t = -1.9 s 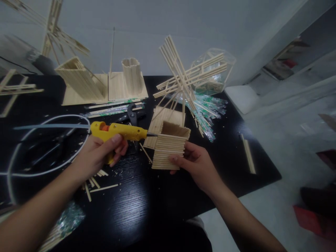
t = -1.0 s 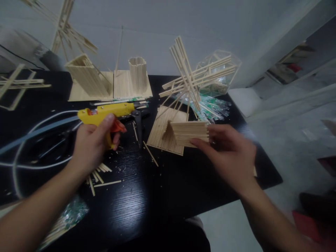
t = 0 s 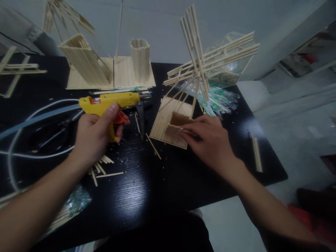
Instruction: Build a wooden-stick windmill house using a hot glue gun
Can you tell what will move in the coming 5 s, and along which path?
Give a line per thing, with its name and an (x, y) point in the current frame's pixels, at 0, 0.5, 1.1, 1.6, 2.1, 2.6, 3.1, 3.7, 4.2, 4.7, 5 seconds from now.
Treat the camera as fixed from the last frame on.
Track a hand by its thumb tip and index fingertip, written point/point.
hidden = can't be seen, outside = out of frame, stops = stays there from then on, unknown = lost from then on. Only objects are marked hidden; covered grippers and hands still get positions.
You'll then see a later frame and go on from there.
yellow hot glue gun: (108, 105) (109, 106) (118, 109) (138, 109) (139, 111) (140, 113) (142, 111) (143, 112) stops
wooden-stick windmill on a flat base: (198, 76) (198, 76) (198, 76) (198, 76) (198, 76) (191, 76) stops
left hand: (120, 104)/(127, 121) (121, 105)/(126, 122) (137, 122)/(132, 121) (162, 122)/(153, 119) unknown
right hand: (181, 130)/(180, 131) (181, 131)/(180, 132) (186, 136)/(194, 119) (192, 137)/(196, 126) (191, 137)/(193, 129) (189, 137)/(190, 131) (189, 138)/(189, 130) (186, 139)/(187, 124) (187, 137)/(186, 129) (187, 139)/(186, 131) (189, 141)/(189, 134)

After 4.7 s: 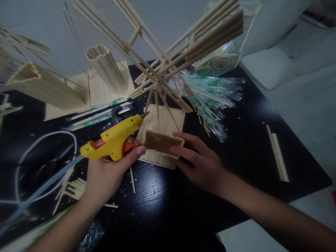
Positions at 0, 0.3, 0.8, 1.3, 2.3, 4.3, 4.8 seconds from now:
yellow hot glue gun: (114, 139) (115, 139) (106, 140) (94, 142) (115, 154) (102, 156) (108, 153)
rectangular wooden-stick box: (163, 145) (163, 144) (163, 144) (161, 145) (156, 145) stops
left hand: (142, 146)/(136, 144) (142, 147)/(137, 144) (133, 145)/(130, 142) (93, 141)/(114, 153) (116, 159)/(114, 173) (101, 159)/(106, 174) (111, 157)/(107, 173)
right hand: (177, 157)/(170, 151) (179, 161)/(173, 156) (179, 162)/(172, 158) (168, 161)/(158, 152) (160, 159)/(152, 160) stops

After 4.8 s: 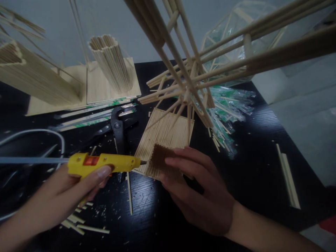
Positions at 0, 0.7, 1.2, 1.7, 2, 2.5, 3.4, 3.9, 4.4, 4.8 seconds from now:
yellow hot glue gun: (103, 163) (110, 163) (87, 154) (109, 147) (117, 140) (122, 136) (94, 183) (87, 158) (88, 163) (89, 167)
rectangular wooden-stick box: (165, 162) (164, 161) (165, 161) (169, 160) (171, 164) (172, 161) (170, 162) (170, 163) (153, 151) (156, 122)
wooden-stick windmill on a flat base: (190, 91) (190, 91) (190, 91) (190, 91) (180, 89) (180, 89) (166, 87) (183, 94) (210, 83) (256, 71)
left hand: (107, 169)/(99, 186) (110, 173)/(101, 189) (108, 163)/(113, 161) (143, 169)/(135, 150) (151, 169)/(147, 140) (153, 167)/(148, 149) (132, 183)/(121, 169) (111, 160)/(118, 157) unknown
right hand: (172, 179)/(161, 179) (168, 180)/(160, 179) (170, 175)/(162, 173) (171, 172)/(164, 167) (172, 178)/(178, 155) (178, 174)/(183, 152) (189, 180)/(192, 152) (192, 179)/(183, 170) (164, 173)/(170, 167) (162, 133)/(182, 142)

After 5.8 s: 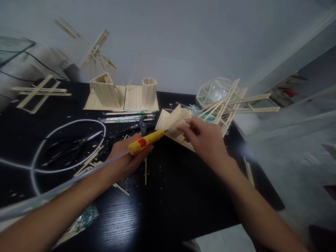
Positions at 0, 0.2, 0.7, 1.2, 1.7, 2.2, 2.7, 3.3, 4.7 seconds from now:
yellow hot glue gun: (145, 141) (146, 142) (146, 143) (145, 142) (145, 143) (147, 143) (148, 143) hidden (152, 143)
rectangular wooden-stick box: (177, 120) (177, 121) (175, 125) (173, 126) (173, 127) (176, 124) (179, 125) (169, 147) (171, 151)
wooden-stick windmill on a flat base: (222, 108) (221, 108) (216, 109) (214, 111) (214, 111) (219, 110) (225, 113) (204, 126) (202, 125)
right hand: (178, 126)/(185, 132) (178, 127)/(185, 133) (174, 131)/(180, 137) (171, 134)/(176, 139) (171, 134)/(175, 140) (177, 130)/(183, 137) (179, 131)/(184, 136) (174, 162)/(174, 163) (178, 166)/(175, 159)

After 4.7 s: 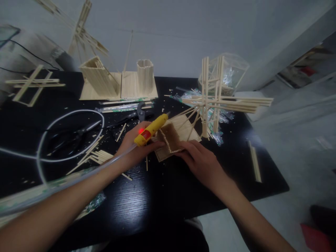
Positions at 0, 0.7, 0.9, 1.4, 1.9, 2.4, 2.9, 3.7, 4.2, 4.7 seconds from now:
yellow hot glue gun: (151, 130) (148, 131) (147, 132) (147, 131) (147, 131) (144, 128) (120, 111) (110, 112) (104, 113) (111, 115)
rectangular wooden-stick box: (170, 138) (175, 141) (175, 141) (174, 141) (175, 141) (174, 140) (178, 131) (173, 128) stops
wooden-stick windmill on a flat base: (202, 106) (196, 98) (194, 98) (191, 98) (191, 98) (191, 96) (193, 88) (190, 86) stops
left hand: (163, 143)/(156, 130) (162, 141)/(158, 133) (161, 141)/(157, 134) (159, 139)/(154, 136) (159, 139)/(153, 136) (158, 136)/(150, 134) (139, 113)/(139, 120) (118, 104)/(127, 124) (108, 100)/(119, 127) (115, 106)/(124, 134)
right hand: (178, 152)/(175, 145) (181, 152)/(188, 137) (180, 152)/(188, 137) (181, 152)/(188, 137) (178, 150)/(188, 134) (177, 150)/(188, 134) (181, 138)/(189, 126) (151, 166)/(140, 171) (139, 145)/(141, 130) (129, 129)/(131, 130)

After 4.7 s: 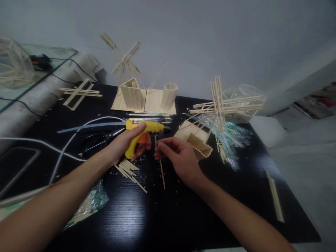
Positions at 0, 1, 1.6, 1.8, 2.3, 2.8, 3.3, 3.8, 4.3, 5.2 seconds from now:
yellow hot glue gun: (142, 128) (144, 130) (128, 119) (128, 118) (131, 120) (133, 122) (131, 121) (133, 122) (134, 124) (136, 124)
left hand: (147, 122)/(149, 146) (153, 131)/(151, 143) (135, 113)/(141, 127) (139, 117)/(140, 128) (146, 127)/(142, 131) (148, 129)/(144, 134) (148, 128)/(143, 132) (148, 129)/(144, 132) (149, 130)/(145, 135) (150, 131)/(146, 136)
right hand: (157, 143)/(157, 144) (159, 144)/(158, 145) (169, 138)/(169, 141) (167, 143)/(169, 142) (163, 149)/(159, 147) (153, 161)/(154, 155) (172, 146)/(166, 141) (185, 138)/(178, 135) (196, 137)/(196, 140) (193, 141)/(189, 143)

